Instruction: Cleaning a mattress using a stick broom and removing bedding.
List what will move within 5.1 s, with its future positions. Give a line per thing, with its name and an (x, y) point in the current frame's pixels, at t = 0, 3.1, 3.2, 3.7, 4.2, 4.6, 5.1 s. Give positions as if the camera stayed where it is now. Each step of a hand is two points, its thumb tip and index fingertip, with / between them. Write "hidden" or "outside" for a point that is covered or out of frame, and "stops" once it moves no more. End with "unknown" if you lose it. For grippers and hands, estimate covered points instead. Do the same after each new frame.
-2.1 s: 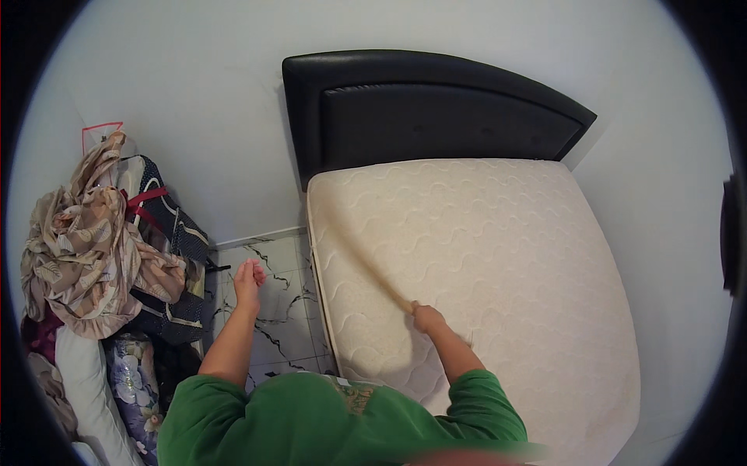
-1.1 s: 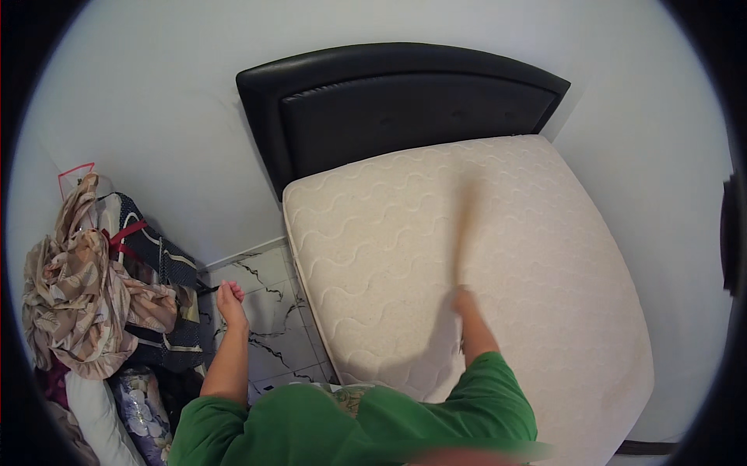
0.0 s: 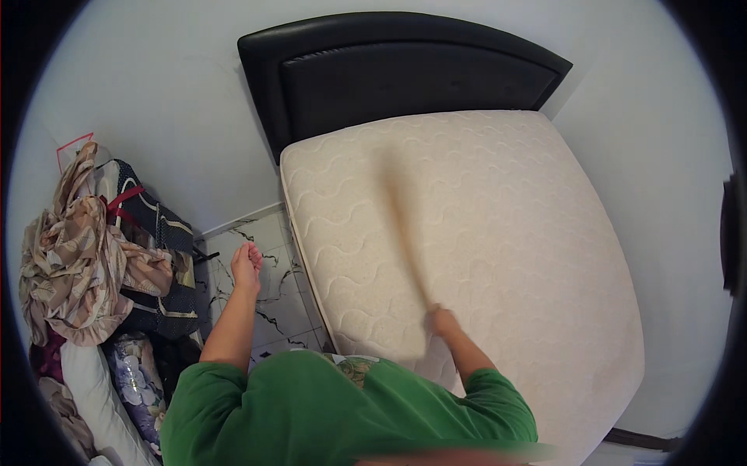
stick broom: (412, 262) (440, 335) (405, 347) (411, 338) (456, 361) (536, 404) (548, 421)
left hand: (245, 243)/(252, 246) (253, 356)/(259, 352) (252, 356)/(259, 352) (238, 365)/(245, 359) (230, 371)/(238, 364) (223, 394)/(230, 387) (268, 450)/(272, 442)
right hand: (435, 316)/(437, 310) (444, 378)/(448, 378) (429, 385)/(434, 384) (431, 386)/(433, 379) (450, 410)/(451, 403) (506, 412)/(505, 411) (522, 435)/(522, 431)

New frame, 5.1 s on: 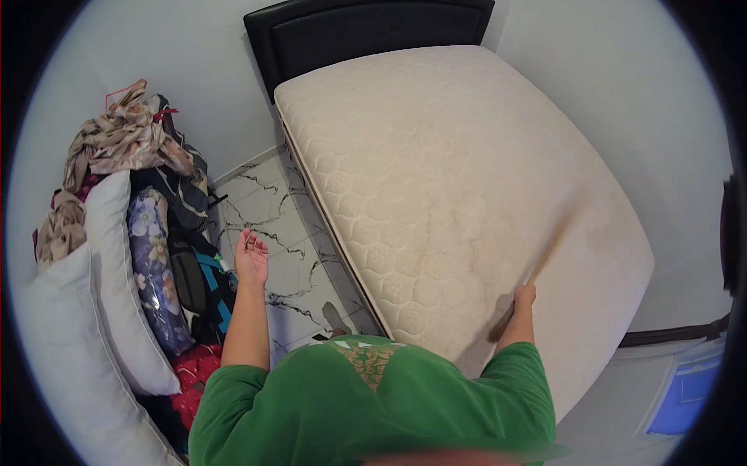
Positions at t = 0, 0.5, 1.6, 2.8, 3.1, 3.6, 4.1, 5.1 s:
stick broom: (539, 263) (547, 251) (554, 268) (511, 272) (497, 251) (474, 253) (436, 311) (442, 358)
left hand: (240, 236)/(246, 232) (242, 262)/(248, 257) (269, 251)/(273, 246) (280, 254)/(285, 249) (277, 254)/(280, 249) (277, 256)/(280, 250) (261, 277)/(266, 271) (268, 410)/(275, 403)
right hand: (516, 285)/(516, 284) (532, 280)/(534, 279) (532, 283)/(530, 285) (497, 313)/(499, 308) (514, 296)/(514, 292) (516, 295)/(515, 289) (495, 327)/(493, 321) (486, 383)/(485, 374)

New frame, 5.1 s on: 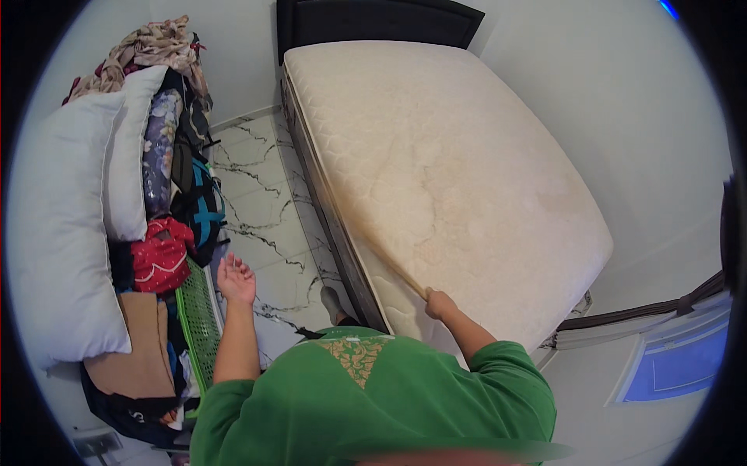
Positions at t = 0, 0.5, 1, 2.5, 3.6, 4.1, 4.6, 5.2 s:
stick broom: (393, 266) (420, 258) (430, 264) (454, 282) (492, 354) (492, 356) (485, 366) (417, 406)
left hand: (222, 260)/(230, 255) (249, 247)/(257, 244) (267, 242)/(274, 239) (241, 251)/(246, 245) (341, 334)/(342, 330) (329, 366)/(330, 358) (309, 387)/(312, 380) (281, 412)/(286, 409)
right hand: (436, 299)/(435, 291) (451, 304)/(452, 300) (456, 311)/(456, 305) (479, 347)/(482, 345) (501, 393)/(500, 388) (494, 393)/(491, 388) (485, 403)/(485, 399) (451, 431)/(460, 420)

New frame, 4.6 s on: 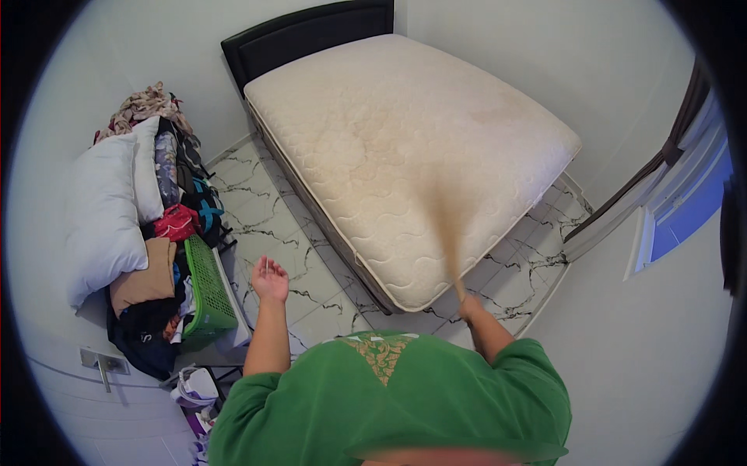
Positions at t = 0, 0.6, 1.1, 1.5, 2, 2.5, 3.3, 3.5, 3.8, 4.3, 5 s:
stick broom: (453, 259) (374, 292) (510, 251) (453, 265) (474, 251) (469, 242) (513, 166) (472, 229) (540, 170) (529, 166) (467, 177)
left hand: (260, 260)/(263, 258) (251, 304)/(255, 302) (250, 312)/(252, 312) (346, 270)/(345, 269) (421, 280)/(396, 256) (428, 272)/(391, 247) (421, 246)/(385, 226) (420, 240)/(386, 219) (419, 239)/(387, 218) (417, 236)/(385, 217) (440, 233)/(423, 228)
right hand: (470, 300)/(470, 297) (421, 318)/(428, 306) (504, 283)/(504, 281) (504, 271)/(507, 270) (521, 259)/(524, 258) (517, 244)/(519, 243) (520, 191)/(520, 198) (518, 222)/(517, 221) (539, 199)/(539, 203) (529, 195)/(527, 199) (501, 178)/(499, 179)

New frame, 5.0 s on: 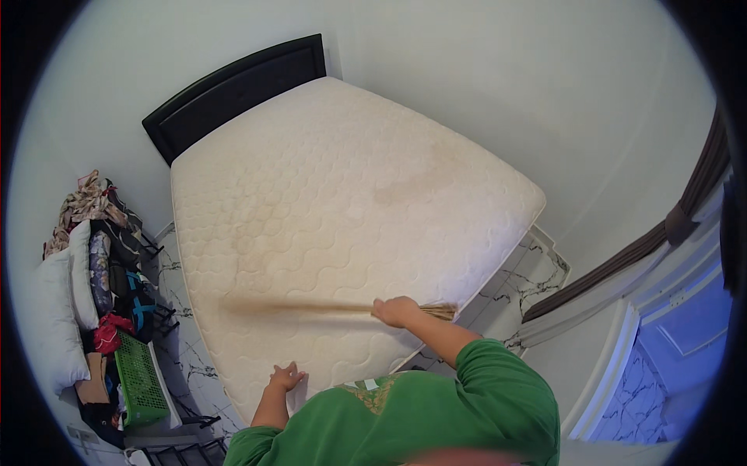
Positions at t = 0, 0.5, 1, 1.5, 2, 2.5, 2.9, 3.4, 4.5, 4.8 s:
stick broom: (338, 309) (418, 259) (466, 249) (423, 269) (418, 272) (415, 290) (480, 230) (486, 237) (494, 219) (562, 240)
left hand: (306, 372)/(294, 361) (328, 359)/(318, 349) (343, 355)/(329, 338) (343, 358)/(330, 340) (347, 360)/(334, 342) (349, 361)/(333, 341) (344, 361)/(332, 341) (340, 361)/(335, 339) (395, 334)/(365, 317) (472, 294)/(456, 292)
right hand: (388, 306)/(391, 301) (467, 284)/(470, 285) (497, 287)/(502, 291) (479, 280)/(482, 279) (480, 278)/(484, 278) (483, 284)/(487, 285) (485, 260)/(485, 263) (478, 257)/(478, 262) (523, 255)/(527, 258) (559, 253)/(562, 256)

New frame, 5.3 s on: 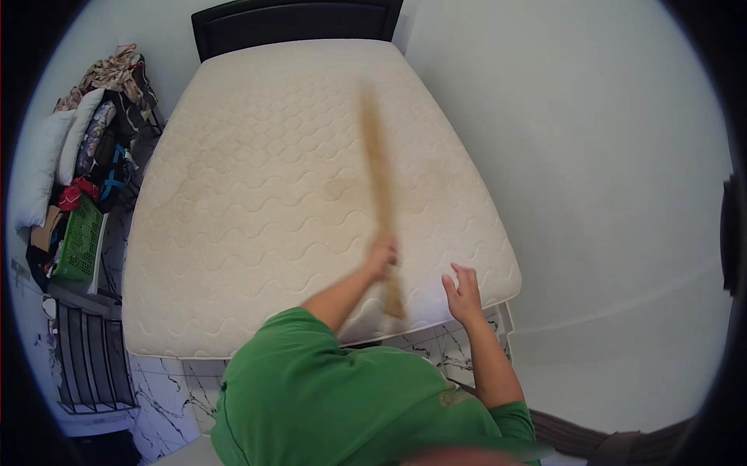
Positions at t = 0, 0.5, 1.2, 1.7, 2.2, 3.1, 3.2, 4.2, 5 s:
stick broom: (383, 204) (441, 252) (351, 177) (374, 189) (421, 181) (355, 171) (326, 168) (396, 191) (486, 231)
left hand: (392, 235)/(394, 242) (417, 275)/(418, 264) (352, 218)/(344, 209) (377, 227)/(370, 213) (416, 219)/(413, 222) (346, 223)/(346, 221) (329, 217)/(330, 218) (374, 231)/(375, 226) (478, 255)/(469, 244)
right hand: (449, 275)/(456, 265) (497, 267)/(493, 267) (504, 262)/(501, 260) (521, 270)/(519, 270) (522, 295)/(523, 294) (491, 276)/(490, 270) (491, 277)/(490, 271) (498, 279)/(495, 278) (556, 295)/(552, 294)

